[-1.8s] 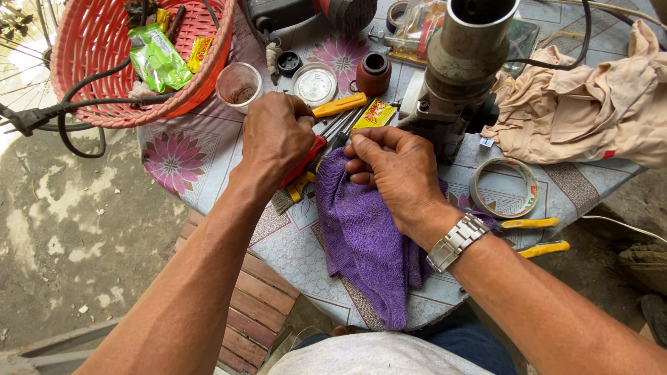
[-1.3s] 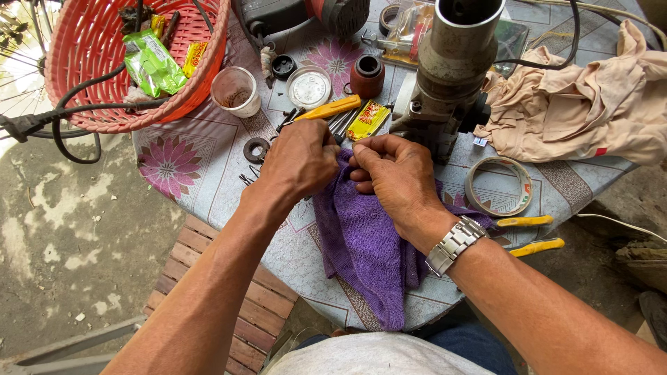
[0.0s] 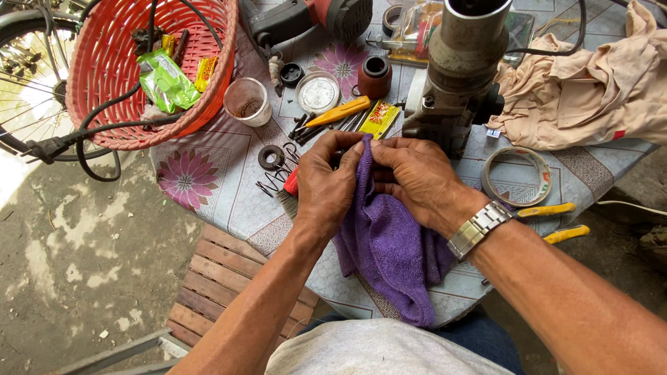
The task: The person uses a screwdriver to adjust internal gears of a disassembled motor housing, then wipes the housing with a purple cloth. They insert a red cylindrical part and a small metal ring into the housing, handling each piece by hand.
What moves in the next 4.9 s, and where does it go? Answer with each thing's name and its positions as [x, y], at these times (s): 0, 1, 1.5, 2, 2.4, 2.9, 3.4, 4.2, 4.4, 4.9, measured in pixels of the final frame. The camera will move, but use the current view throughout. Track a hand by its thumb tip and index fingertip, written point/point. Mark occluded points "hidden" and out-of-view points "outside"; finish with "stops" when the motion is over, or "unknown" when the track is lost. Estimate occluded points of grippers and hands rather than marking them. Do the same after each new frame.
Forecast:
right hand: [373, 145]/[366, 152] [374, 145]/[369, 149] [381, 147]/[372, 150] [386, 147]/[376, 150] [387, 155]/[378, 152] [385, 151]/[379, 154] [386, 153]/[376, 159] [386, 155]/[375, 155] stops

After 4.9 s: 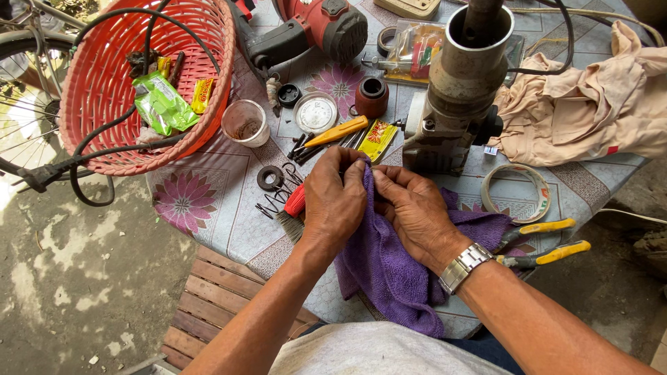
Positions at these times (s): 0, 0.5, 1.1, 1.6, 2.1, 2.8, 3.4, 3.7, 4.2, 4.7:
left hand: [358, 162]/[355, 161] [365, 167]/[357, 173] [365, 170]/[365, 177] [360, 167]/[356, 177] [356, 164]/[350, 171] [364, 172]/[363, 181] [356, 168]/[355, 174] [363, 168]/[361, 165] [360, 164]/[356, 169] [336, 169]/[343, 168]

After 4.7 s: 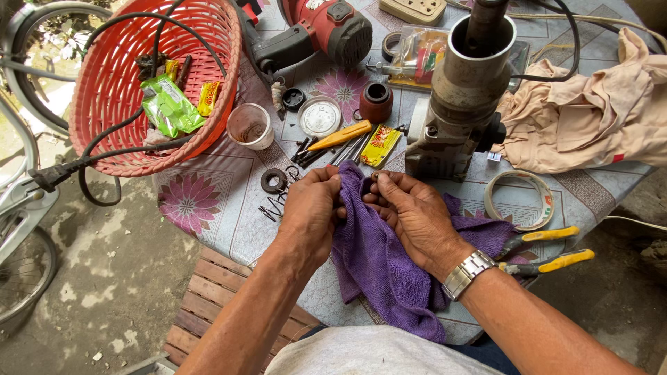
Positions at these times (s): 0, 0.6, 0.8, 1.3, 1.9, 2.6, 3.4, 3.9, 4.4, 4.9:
left hand: [338, 174]/[346, 172] [353, 167]/[358, 173] [363, 176]/[362, 171] [369, 182]/[371, 174] [367, 177]/[368, 173] [362, 176]/[361, 173] [363, 181]/[362, 180] [364, 180]/[362, 180] [364, 181]/[361, 179] [369, 182]/[369, 177]

